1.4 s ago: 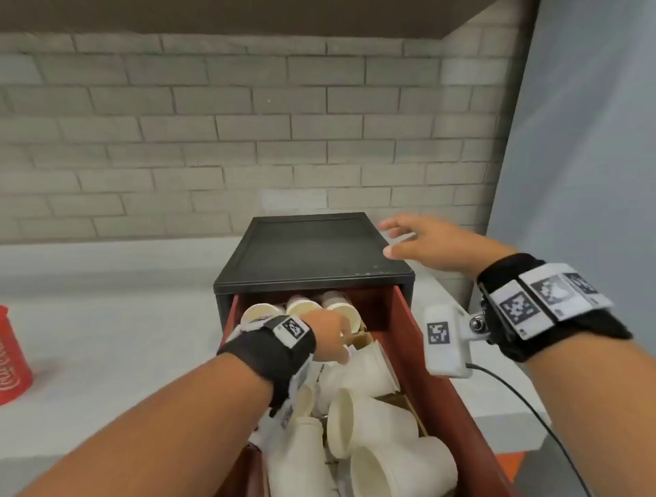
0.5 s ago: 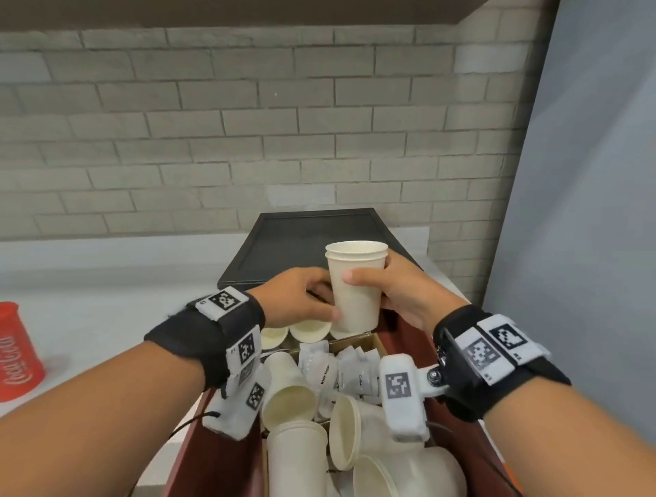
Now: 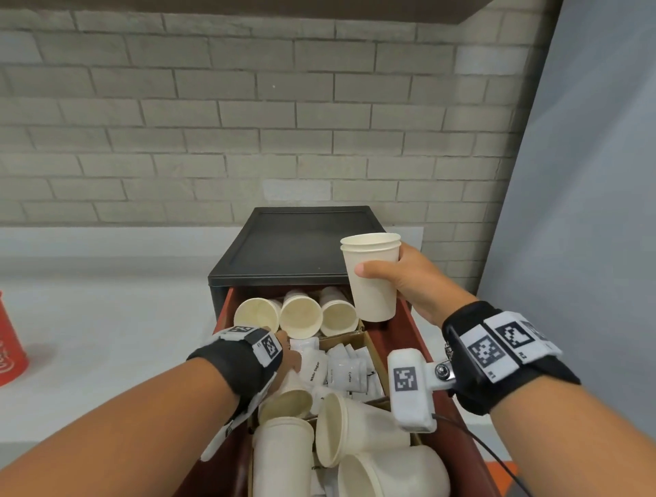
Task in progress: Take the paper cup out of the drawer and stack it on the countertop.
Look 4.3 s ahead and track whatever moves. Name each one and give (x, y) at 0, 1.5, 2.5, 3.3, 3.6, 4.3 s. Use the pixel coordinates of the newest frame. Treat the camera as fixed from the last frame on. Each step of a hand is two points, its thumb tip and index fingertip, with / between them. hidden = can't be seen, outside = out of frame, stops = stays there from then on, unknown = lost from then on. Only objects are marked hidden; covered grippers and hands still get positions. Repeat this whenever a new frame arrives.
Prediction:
white paper cup: (372, 277) (296, 275) (291, 267) (265, 216) (261, 213) (275, 217)
white paper cup: (286, 399) (292, 264) (288, 257) (261, 201) (259, 199) (274, 206)
white paper cup: (359, 428) hidden (337, 444) (347, 224) (351, 206) (352, 211)
left hand: (287, 377)/(295, 356) (323, 276)/(311, 248) (313, 258)/(301, 244) (289, 210)/(279, 197) (284, 208)/(273, 200) (295, 216)/(274, 205)

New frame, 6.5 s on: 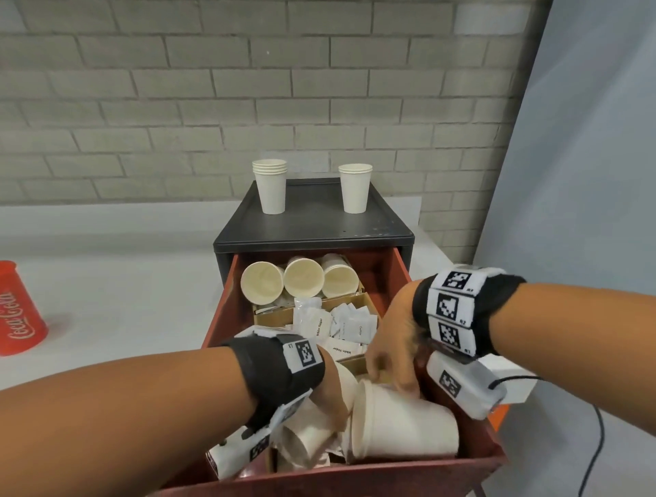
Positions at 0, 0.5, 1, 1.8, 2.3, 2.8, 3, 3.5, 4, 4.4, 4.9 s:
white paper cup: (316, 418) (315, 325) (304, 238) (306, 171) (318, 187) (313, 186) stops
white paper cup: hidden hidden (335, 386) (365, 118) (352, 169) stops
white paper cup: (262, 282) (262, 282) (262, 282) (262, 282) (262, 282) (262, 282) (262, 282) (262, 282) (268, 308) (277, 332) (303, 316)
white paper cup: (303, 277) (303, 277) (303, 277) (303, 277) (303, 277) (303, 277) (303, 277) (303, 277) (298, 278) (289, 271) (294, 278)
left hand: (347, 410)/(326, 390) (343, 343)/(320, 321) (331, 233)/(301, 213) (329, 168)/(303, 160) (334, 193)/(311, 192) (317, 193)/(301, 194) (314, 199)/(303, 201) (278, 224)/(274, 249) (281, 259)/(272, 267) (292, 305)/(267, 296) (308, 285)/(291, 288)

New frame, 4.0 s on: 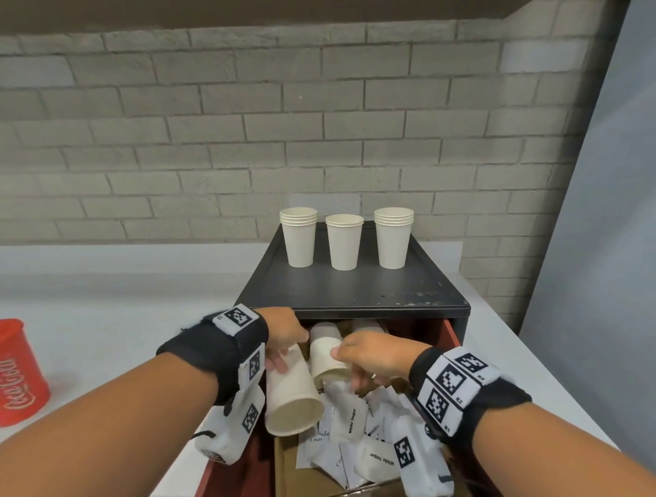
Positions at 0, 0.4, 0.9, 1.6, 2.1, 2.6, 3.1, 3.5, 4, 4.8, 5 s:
white paper cup: (291, 391) (300, 425) (333, 412) (389, 322) (411, 277) (411, 270) (390, 230) (359, 181) (340, 217) (342, 231) (342, 231)
white paper cup: (327, 355) (317, 345) (322, 351) (328, 359) (338, 362) (335, 354) (322, 268) (289, 232) (290, 238) (427, 270) (435, 289)
white paper cup: (367, 327) (367, 327) (367, 327) (367, 327) (367, 327) (367, 327) (367, 327) (367, 327) (367, 327) (367, 327) (375, 351)
left hand: (308, 332)/(297, 339) (320, 395)/(290, 375) (340, 372)/(319, 375) (310, 369)/(310, 326) (324, 379)/(344, 339) (332, 388)/(316, 350) (341, 304)/(329, 275) (313, 227)/(288, 230) (307, 239)/(281, 228) (346, 341)/(356, 336) (344, 366)/(365, 321)
right hand: (329, 351)/(338, 368) (319, 363)/(322, 362) (333, 397)/(327, 356) (393, 320)/(415, 299) (413, 277)/(416, 270) (388, 282)/(398, 257) (371, 220)/(378, 215) (338, 176)/(373, 164) (340, 201)/(368, 184) (405, 260)/(410, 242) (415, 278)/(419, 258)

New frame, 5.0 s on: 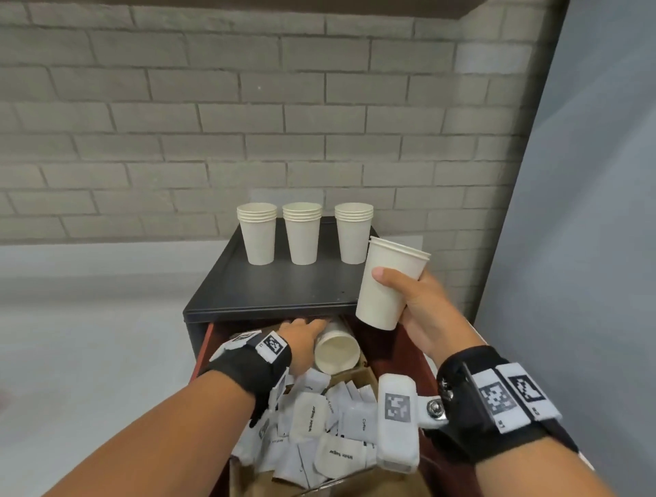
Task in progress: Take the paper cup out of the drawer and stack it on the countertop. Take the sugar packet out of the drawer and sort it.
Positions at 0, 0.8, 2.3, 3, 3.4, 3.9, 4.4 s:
white paper cup: (390, 284) (391, 297) (372, 251) (367, 248) stops
white paper cup: (336, 347) (317, 344) (372, 240) (367, 238) stops
pile of white packets: (308, 382) (308, 382) (308, 382) (308, 382) (299, 371) (298, 377) (290, 377)
left hand: (305, 364)/(327, 318) (314, 369)/(308, 341) (295, 346)/(295, 349) (283, 337)/(278, 344) (281, 345)/(278, 351) (284, 345)/(281, 353) (301, 346)/(303, 357)
right hand: (371, 274)/(375, 254) (370, 287)/(387, 265) (354, 262)/(383, 240) (336, 292)/(333, 294) (311, 394)/(312, 356) (294, 381)/(315, 354) (281, 379)/(298, 363)

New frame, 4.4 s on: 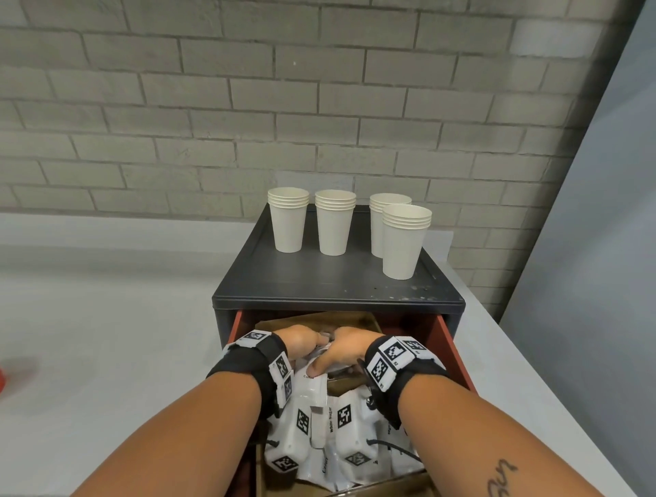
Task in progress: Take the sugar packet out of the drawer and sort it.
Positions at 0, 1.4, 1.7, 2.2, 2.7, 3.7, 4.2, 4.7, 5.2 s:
pile of white packets: (313, 369) (360, 447) (365, 441) (360, 437) (355, 439) outside outside stops
left hand: (327, 340)/(327, 350) (294, 348)/(286, 350) (307, 338)/(293, 344) (333, 340)/(330, 341) (339, 341)/(333, 341) (317, 413)/(314, 409) unknown
right hand: (307, 373)/(323, 357) (350, 409)/(363, 399) (361, 409)/(377, 403) (356, 438)/(364, 396) (335, 450)/(345, 402) (393, 468)/(377, 424) (364, 461)/(356, 424) (376, 468)/(376, 462) (330, 450)/(338, 442)

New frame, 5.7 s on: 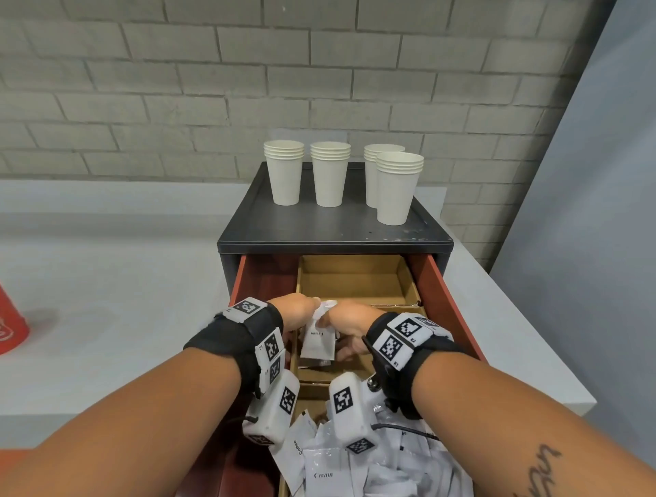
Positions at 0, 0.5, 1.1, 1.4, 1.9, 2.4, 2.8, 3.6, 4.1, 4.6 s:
small bunch of white packets: (319, 335) (316, 350) (321, 351) (336, 291) (332, 264) (316, 253) (283, 231) (302, 239) (325, 265) (320, 269)
white sugar packet: hidden hidden hidden (334, 250) (335, 227) (358, 222) hidden hidden (313, 223) (313, 223)
white packet: hidden hidden hidden hidden hidden hidden hidden (361, 277) (370, 341) (370, 341)
white packet: hidden hidden hidden hidden hidden hidden hidden hidden (345, 274) (383, 352)
left hand: (316, 299)/(304, 309) (316, 288)/(316, 320) (319, 285)/(310, 306) (339, 258)/(347, 270) (342, 261)/(346, 241) (324, 248)/(322, 232) (293, 220)/(295, 215) (304, 236)/(303, 229) (338, 261)/(332, 252) (320, 261)/(319, 256)
right hand: (313, 330)/(320, 328) (315, 335)/(329, 313) (318, 354)/(311, 334) (334, 297)/(323, 276) (329, 264)/(331, 246) (370, 221)/(370, 208) (284, 222)/(299, 214) (365, 280)/(351, 260) (357, 270)/(356, 258) (366, 281)/(367, 280)

